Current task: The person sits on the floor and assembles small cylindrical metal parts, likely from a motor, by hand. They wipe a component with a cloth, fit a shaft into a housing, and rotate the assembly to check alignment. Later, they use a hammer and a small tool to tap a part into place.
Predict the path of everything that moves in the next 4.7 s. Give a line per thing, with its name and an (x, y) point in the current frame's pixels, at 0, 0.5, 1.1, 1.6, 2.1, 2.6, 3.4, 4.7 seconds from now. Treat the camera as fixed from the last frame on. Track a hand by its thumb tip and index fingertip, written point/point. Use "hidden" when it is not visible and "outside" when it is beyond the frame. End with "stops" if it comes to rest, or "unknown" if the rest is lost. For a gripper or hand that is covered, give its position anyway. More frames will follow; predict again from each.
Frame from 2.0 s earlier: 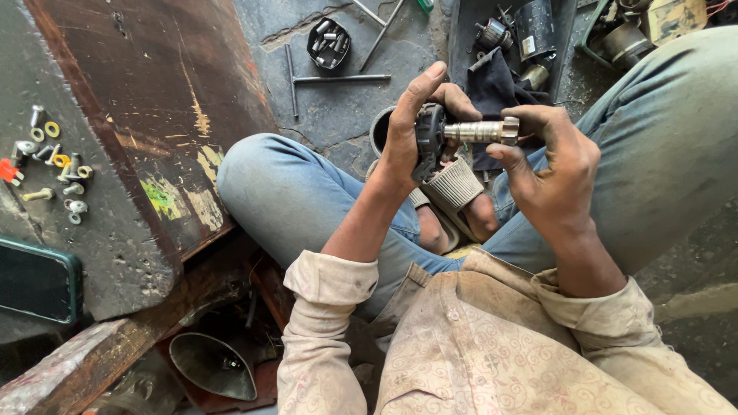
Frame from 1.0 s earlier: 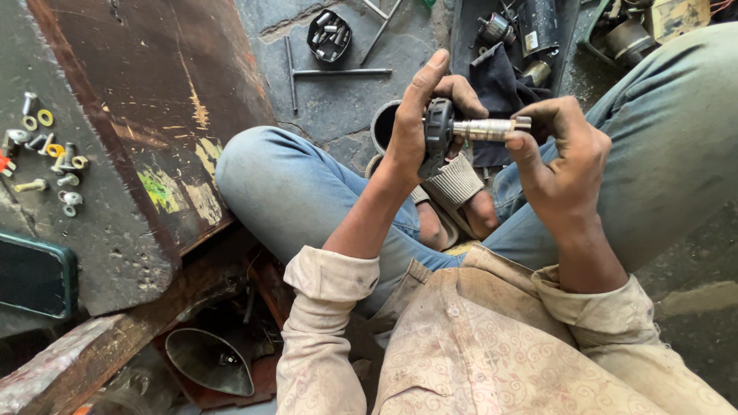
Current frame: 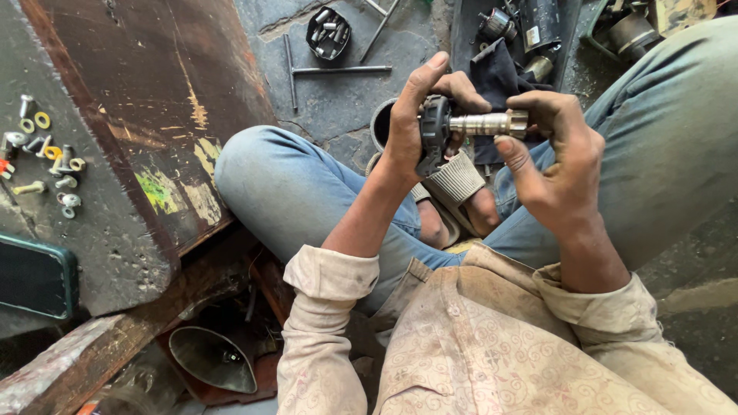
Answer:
steel pinion shaft with black gear housing: (461, 128) (462, 126) (458, 123) (459, 109) (458, 104) (454, 105) (503, 108) (475, 34)
black cloth: (499, 76) (499, 76) (499, 76) (499, 76) (499, 76) (499, 76) (499, 76) (522, 92)
left hand: (432, 58)/(474, 109) (431, 57)/(482, 108) (437, 59)/(477, 89) (438, 55)/(472, 67) (440, 62)/(470, 66) (440, 57)/(465, 71) (522, 117)/(520, 53) (449, 51)/(459, 26)
right hand: (497, 138)/(521, 109) (502, 134)/(531, 98) (498, 120)/(521, 95) (479, 124)/(517, 66) (467, 129)/(500, 72) (503, 103)/(510, 67) (530, 91)/(491, 103) (472, 85)/(476, 86)

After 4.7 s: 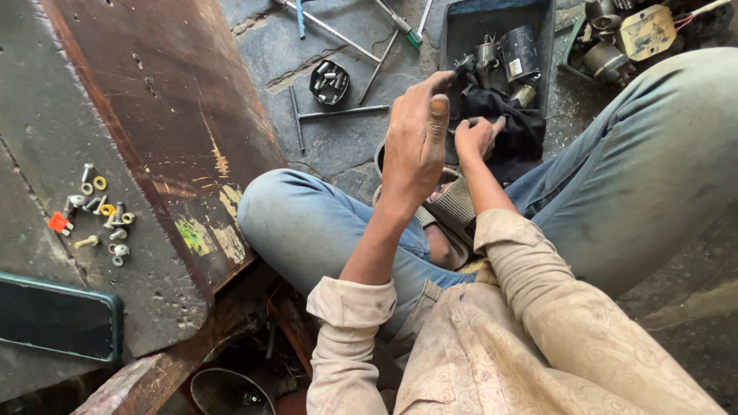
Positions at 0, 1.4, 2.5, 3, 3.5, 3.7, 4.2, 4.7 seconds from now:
black cloth: (511, 120) (525, 143) stops
dark rectangular parts tray: (498, 63) (498, 63) (498, 63) (498, 63) (498, 63) (498, 63) (498, 63) outside
left hand: (441, 99)/(447, 75) (465, 111)/(464, 85) (501, 129)/(487, 106) (503, 132)/(486, 106) (510, 176)/(488, 155) (496, 191)/(474, 171) (488, 191)/(468, 175) (432, 150)/(428, 125)
right hand: (464, 117)/(468, 117) (478, 73)/(500, 62) unknown

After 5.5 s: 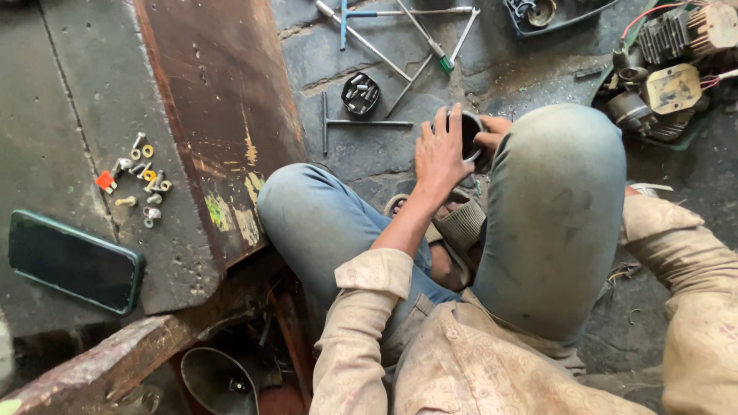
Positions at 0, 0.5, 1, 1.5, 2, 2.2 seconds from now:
black cloth: (540, 179) (540, 179) (540, 179) (540, 179) (540, 179) (589, 183)
hollow metal cylinder: (465, 135) (489, 21) (490, 17) (484, 33) hidden hidden
left hand: (467, 166)/(454, 105) (492, 185)/(475, 124) (490, 198)/(480, 168) (495, 210)/(484, 182) (498, 288)/(486, 264) (481, 273)/(469, 251)
right hand: (457, 138)/(444, 119) (501, 8)/outside outside (514, 16)/(519, 14) (536, 217)/(551, 188) (596, 204)/(625, 188)

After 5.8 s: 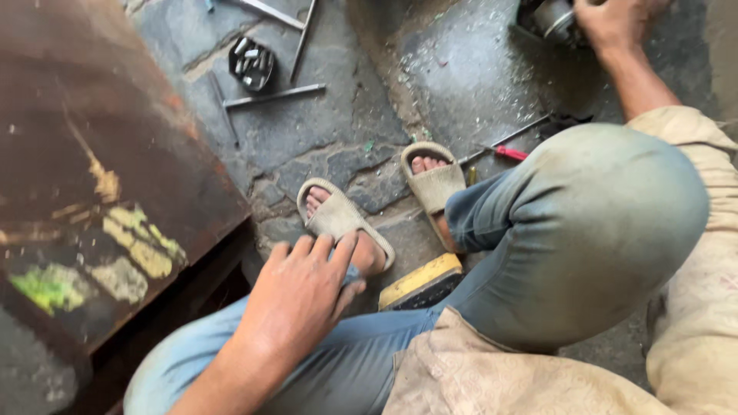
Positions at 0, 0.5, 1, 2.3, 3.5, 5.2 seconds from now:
left hand: (361, 289)/(352, 233) (352, 285)/(334, 247) (362, 292)/(348, 233) (360, 254)/(333, 223) (368, 320)/(348, 261) (361, 271)/(352, 265)

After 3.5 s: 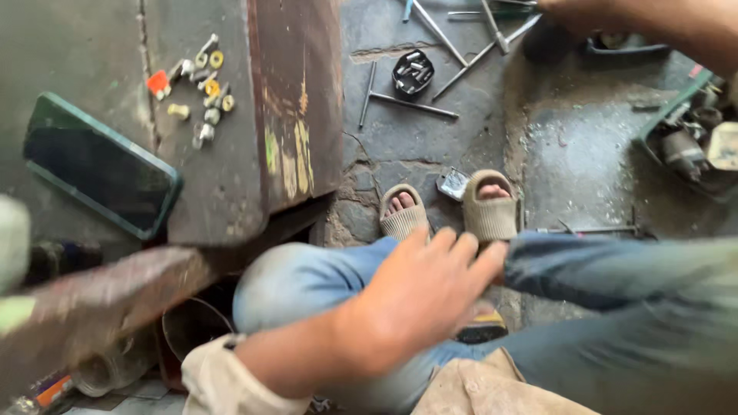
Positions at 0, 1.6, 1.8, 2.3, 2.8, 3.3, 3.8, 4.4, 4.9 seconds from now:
small square metal component: (453, 184) (453, 184) (453, 184) (453, 184) (453, 184) (453, 184) (438, 153) (454, 190) (452, 196)
wooden-handled hammer: hidden hidden (423, 68) (650, 225) (699, 253) (687, 284) (671, 317) (672, 295) (657, 298)
orange-handled screwdriver: hidden hidden hidden (711, 279) (686, 302) (687, 318) (699, 362) (697, 350) (685, 335)
left hand: (478, 309)/(487, 250) (455, 274)/(451, 265) (484, 354)/(481, 344) (487, 305)/(482, 248) (706, 358)/(708, 276) (473, 185)/(488, 156) (437, 168)/(432, 135) (443, 199)/(446, 173) (506, 145)/(496, 137)
right hand: (540, 24)/(551, 21) (411, 24)/(425, 9) (441, 86)/(454, 61) (599, 265)/(616, 213) (697, 281)/(672, 243) outside/(726, 216) outside/(721, 222) outside/(714, 220) (682, 255)/(667, 213)

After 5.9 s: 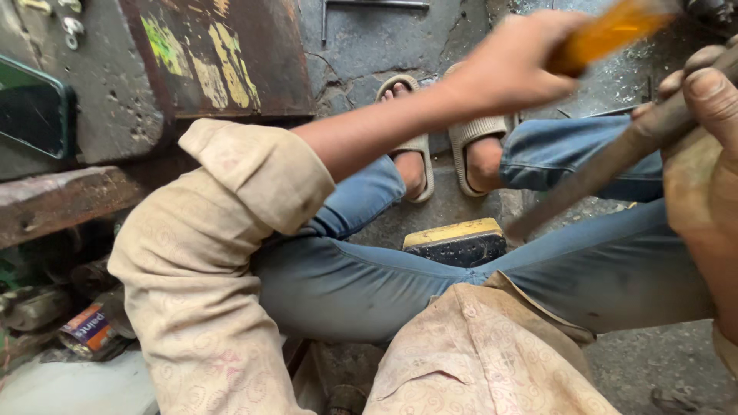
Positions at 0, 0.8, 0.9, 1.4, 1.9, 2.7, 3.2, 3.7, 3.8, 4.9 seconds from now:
wooden-handled hammer: (646, 136) (591, 185) (581, 192) (549, 210) (497, 137) (517, 110) (491, 127) (552, 167) (484, 132) (501, 120)
orange-handled screwdriver: (605, 37) (429, 64) (425, 70) (428, 68) (439, 86) (438, 66) (440, 71) (450, 76) (439, 52) (448, 83)
left hand: (573, 78)/(587, 26) (432, 80)/(443, 71) (424, 86)/(437, 76) (424, 89)/(437, 73) (438, 103)/(452, 85) (443, 86)/(445, 68) (446, 92)/(451, 77) (446, 96)/(471, 73) (437, 68)/(452, 44) (448, 103)/(466, 87)
right hand: (698, 100)/(695, 87) (562, 150)/(557, 132) (550, 159)/(548, 138) (511, 183)/(519, 166) (476, 141)/(492, 141) (497, 113)/(506, 127) (477, 125)/(486, 137) (486, 151)/(504, 146) (478, 127)/(485, 142) (501, 135)/(501, 146)

